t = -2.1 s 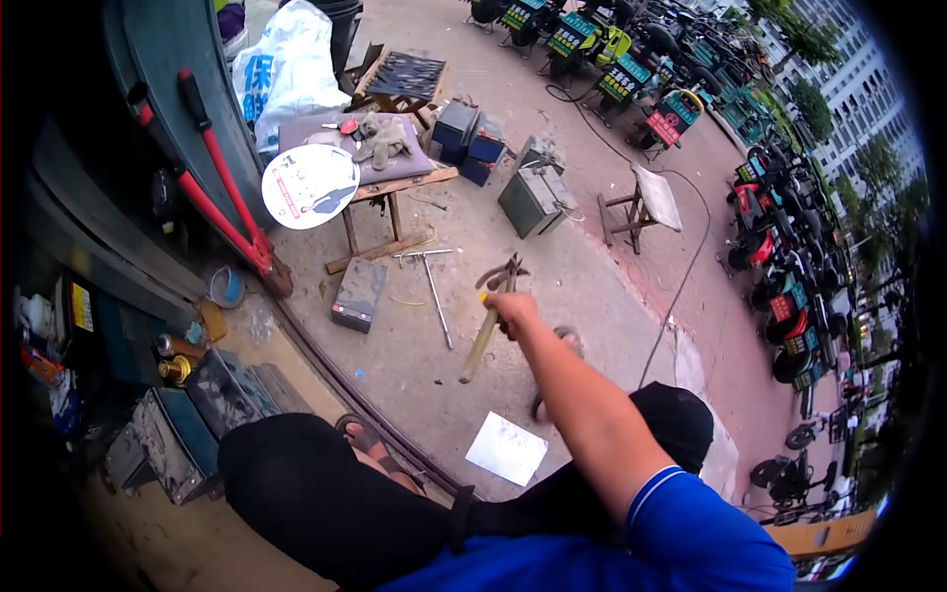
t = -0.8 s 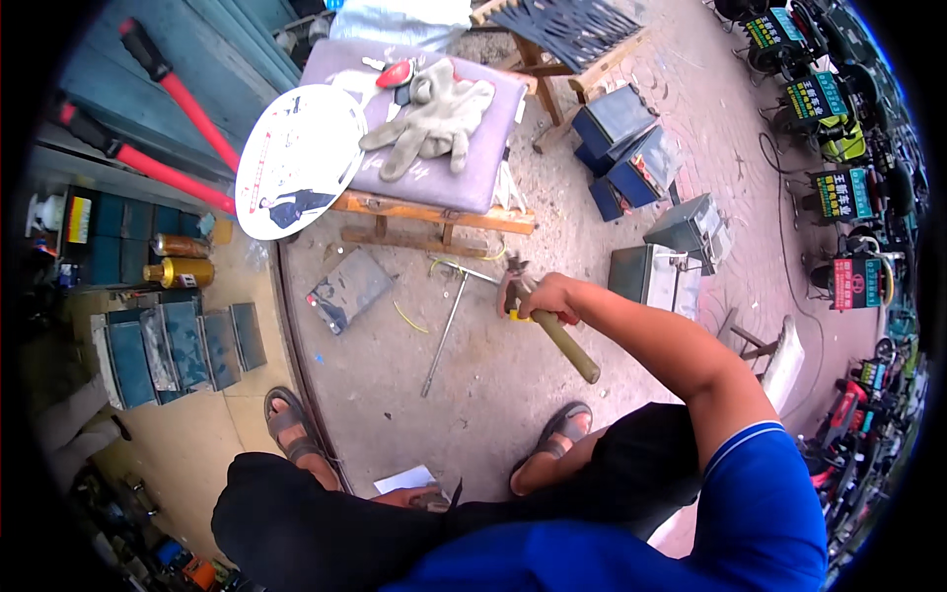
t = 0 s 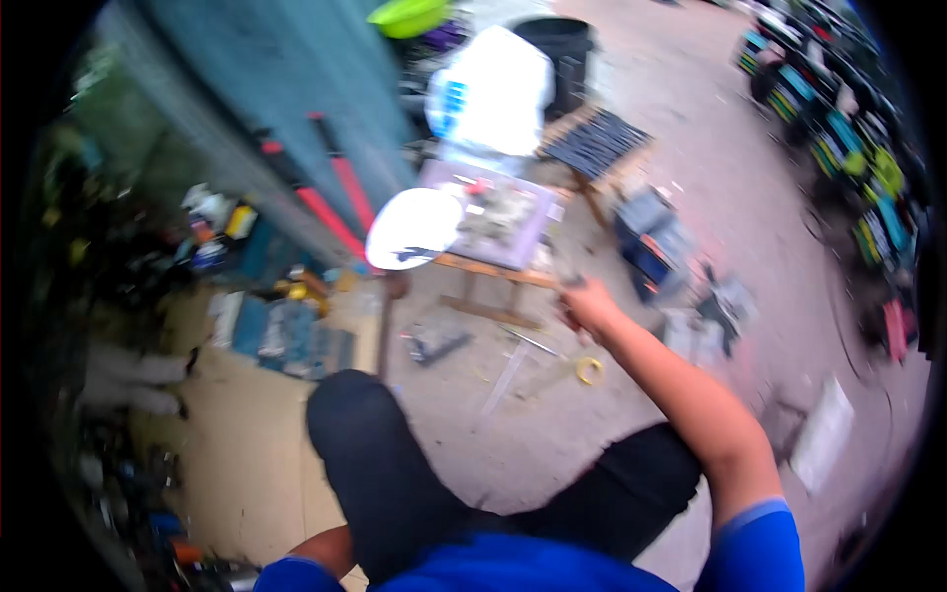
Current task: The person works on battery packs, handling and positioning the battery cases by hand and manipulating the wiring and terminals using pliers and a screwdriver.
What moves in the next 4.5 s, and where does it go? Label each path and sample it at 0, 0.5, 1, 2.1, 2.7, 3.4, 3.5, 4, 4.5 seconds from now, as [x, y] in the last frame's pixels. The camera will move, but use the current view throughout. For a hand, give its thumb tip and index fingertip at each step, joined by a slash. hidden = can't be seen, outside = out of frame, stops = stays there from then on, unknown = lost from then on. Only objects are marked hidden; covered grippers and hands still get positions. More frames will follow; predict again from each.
red and black screwdriver: [602, 307] [629, 317] [654, 310] [740, 364] [681, 394] [582, 453] [598, 469] [737, 372] [718, 402]
grey lead-acid battery: [709, 340] [709, 340] [709, 340] [709, 340] [709, 362] [662, 429] stops
grey lead-acid battery: [678, 333] [678, 333] [678, 333] [678, 333] [677, 353] [633, 405] stops
white connecting wire: [693, 410] [693, 410] [693, 410] [693, 410] [681, 388] [608, 439] [602, 447] stops
left hand: [441, 490]/[434, 488] [460, 474]/[454, 471] [450, 385]/[448, 373] [705, 374]/[717, 342] [627, 363]/[628, 339] [623, 390]/[621, 370] [626, 397]/[621, 381] [640, 457]/[618, 458] [653, 440]/[628, 451]
right hand: [566, 299]/[567, 304] [622, 328]/[628, 310] [646, 322]/[650, 320] [732, 388]/[739, 386] [678, 411]/[680, 408] [599, 468]/[603, 463] [624, 479]/[624, 478] [734, 400]/[743, 396] [718, 424]/[727, 419]

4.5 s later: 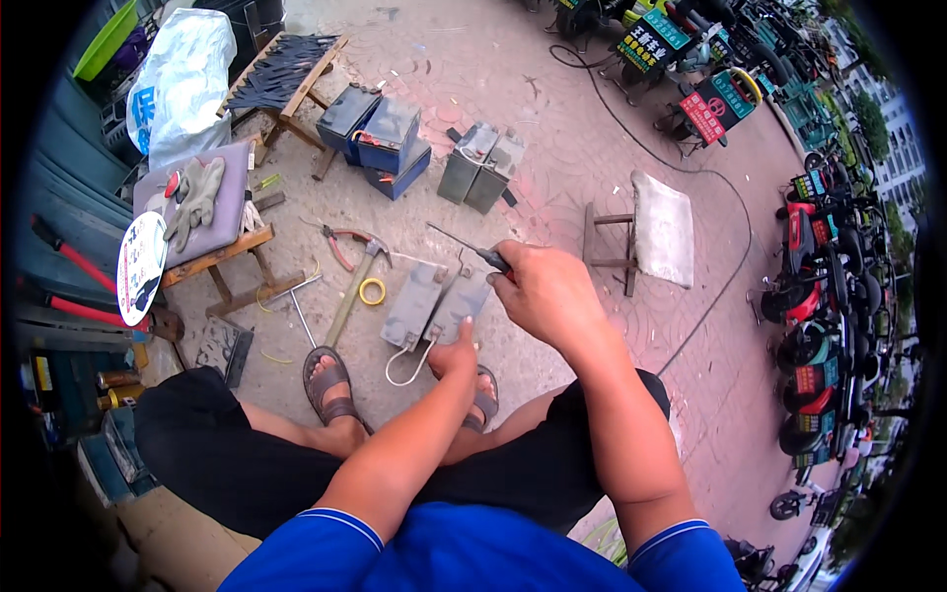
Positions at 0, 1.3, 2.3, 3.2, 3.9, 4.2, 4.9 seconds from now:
red and black screwdriver: [487, 256] [511, 266] [538, 229] [562, 237] [560, 247] [573, 254] [561, 272]
grey lead-acid battery: [460, 306] [474, 294] [459, 298] [471, 331] [506, 326] [519, 324] [509, 277]
left hand: [468, 323]/[453, 346] [488, 349]/[482, 311] [498, 320]/[508, 290] [508, 364]/[519, 348] [433, 421]/[407, 402] [456, 357]/[434, 351] [456, 356]/[437, 343]
right hand: [502, 279]/[512, 268] [520, 287]/[523, 267] [539, 255]/[544, 214] [561, 255]/[566, 218] [561, 269]/[570, 228] [572, 272]/[579, 234] [568, 293]/[571, 259]

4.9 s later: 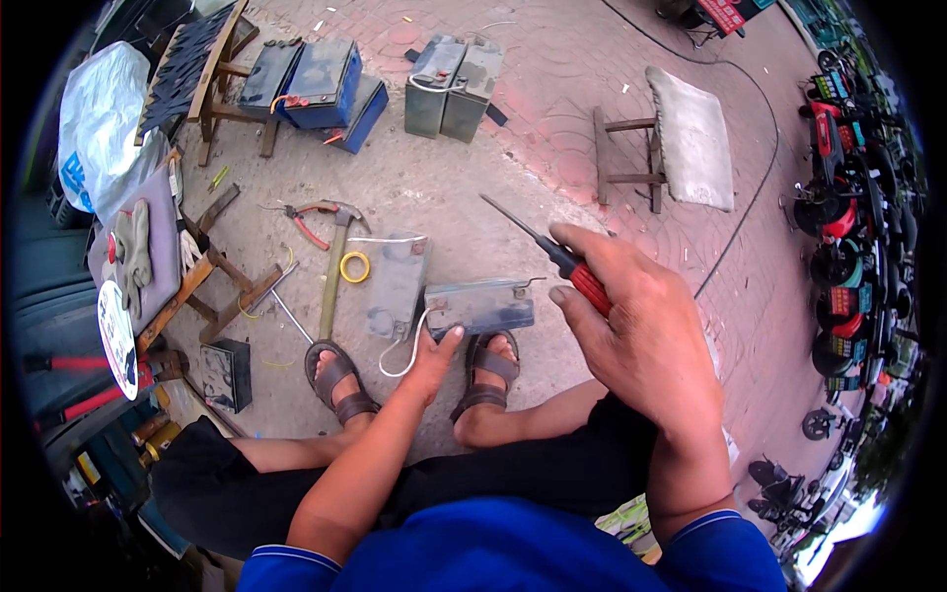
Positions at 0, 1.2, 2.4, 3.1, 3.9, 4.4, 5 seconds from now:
red and black screwdriver: [567, 262] [529, 297] hidden [557, 323] stops
grey lead-acid battery: [478, 306] [500, 387] [498, 429] [497, 430] [515, 436] stops
left hand: [460, 328]/[439, 309] [458, 352]/[440, 323] [460, 343]/[434, 314] [461, 357]/[436, 324] stops
right hand: [579, 296]/[580, 239] [541, 327]/[557, 310] [492, 338]/[540, 325] [531, 304]/[535, 320] [530, 305]/[528, 322] [538, 303]/[529, 325] [537, 301]/[536, 322]

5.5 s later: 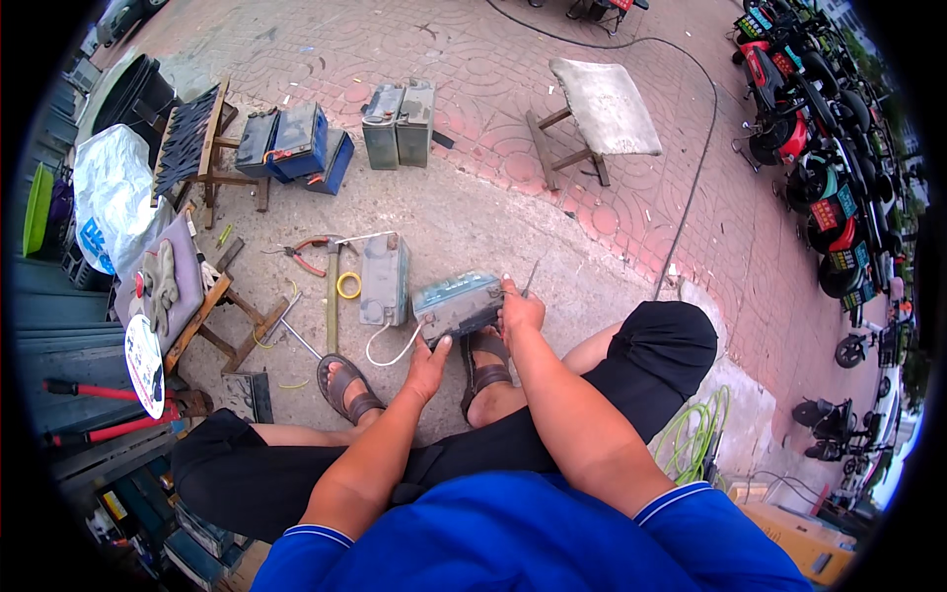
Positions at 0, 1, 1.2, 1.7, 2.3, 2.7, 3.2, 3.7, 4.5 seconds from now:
red and black screwdriver: [527, 289] [499, 276] [498, 275] [502, 266] [507, 264] [488, 260] [500, 253] hidden hidden
grey lead-acid battery: [459, 306] [464, 285] [464, 284] [472, 282] [481, 287] [479, 286] [479, 286] [482, 283] [471, 288]
left hand: [448, 338]/[422, 319] [451, 301]/[425, 297] [448, 301]/[431, 305] [481, 257]/[468, 243] [482, 259]/[474, 256] [482, 260]/[477, 259] [490, 260]/[485, 259] [494, 301]/[474, 270] [482, 281]/[479, 268]
right hand: [506, 277]/[504, 299] [513, 288]/[512, 271] [515, 284]/[507, 271] [517, 273]/[510, 264] [522, 271]/[514, 265] [510, 262]/[507, 262] [513, 253]/[511, 250] [514, 267]/[512, 266] [506, 260]/[511, 262]

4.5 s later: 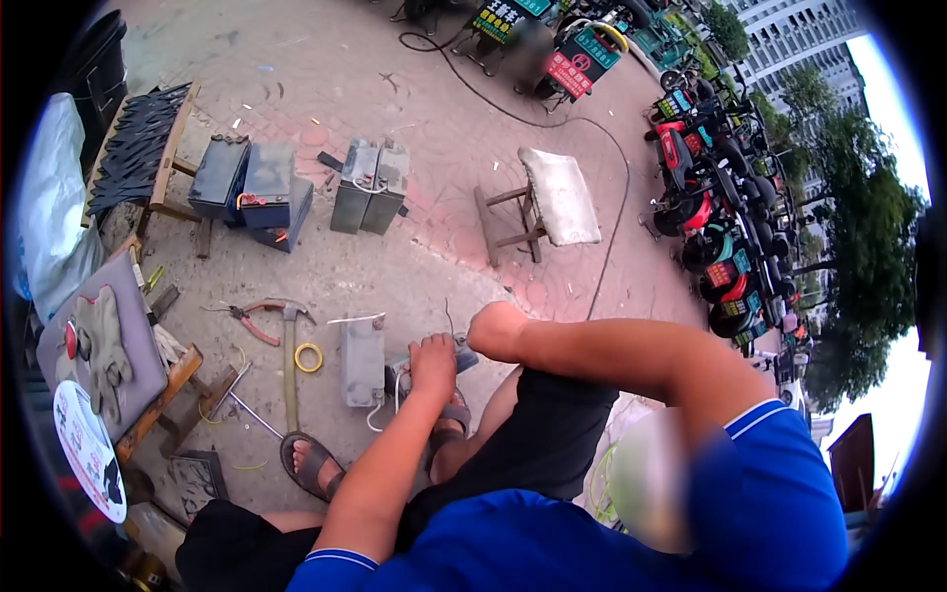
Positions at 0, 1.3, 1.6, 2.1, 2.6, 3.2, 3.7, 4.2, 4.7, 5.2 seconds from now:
red and black screwdriver: hidden hidden [477, 331] [478, 336] [485, 342] [485, 338] [507, 291] [438, 337] [430, 362] [435, 366]
short thin wire: [448, 315] hidden [445, 309] [462, 314] [464, 319] [470, 319] [451, 308] [314, 324] hidden hidden
white connecting wire: [377, 423] [377, 423] [377, 423] [377, 423] [377, 423] [377, 423] [377, 423] [377, 423] [391, 376] [403, 361]
left hand: [452, 356]/[448, 343] [456, 336]/[456, 326] [443, 335]/[443, 323] [444, 341]/[446, 329] [453, 334]/[458, 331] [458, 335]/[461, 332] [456, 308]/[459, 303] [338, 332]/[343, 323] [391, 357]/[389, 360] [401, 374]/[397, 358]
right hand: [489, 341]/[489, 341] [472, 339]/[470, 321] [488, 329]/[483, 322] [487, 333]/[483, 323] [494, 335]/[492, 327] [494, 328]/[490, 318] [521, 275]/[516, 267] [453, 343]/[446, 330] [445, 361]/[447, 356] [450, 365]/[451, 357]

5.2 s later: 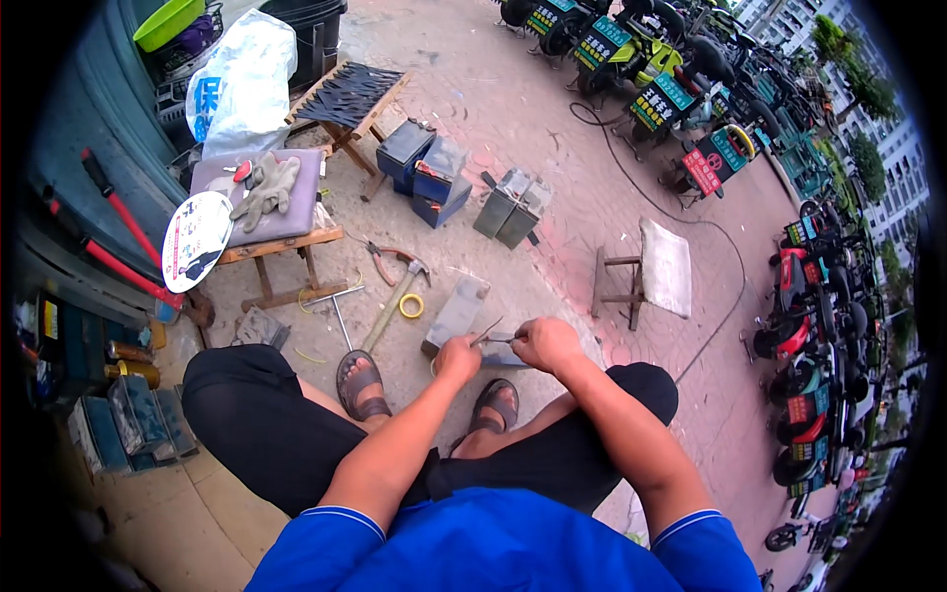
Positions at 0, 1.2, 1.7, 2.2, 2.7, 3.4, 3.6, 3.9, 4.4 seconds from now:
left hand: [477, 346]/[481, 335] [477, 345]/[476, 352] [480, 347]/[486, 352] [488, 352]/[488, 359] [494, 339]/[489, 331] [482, 333]/[467, 328] [488, 337]/[473, 327] [482, 334]/[466, 327] [482, 328]/[466, 323]
right hand: [522, 343]/[525, 341] [513, 347]/[521, 345] [516, 355]/[526, 358] [499, 355]/[505, 358] [486, 318]/[493, 306] [471, 319]/[476, 311] stops

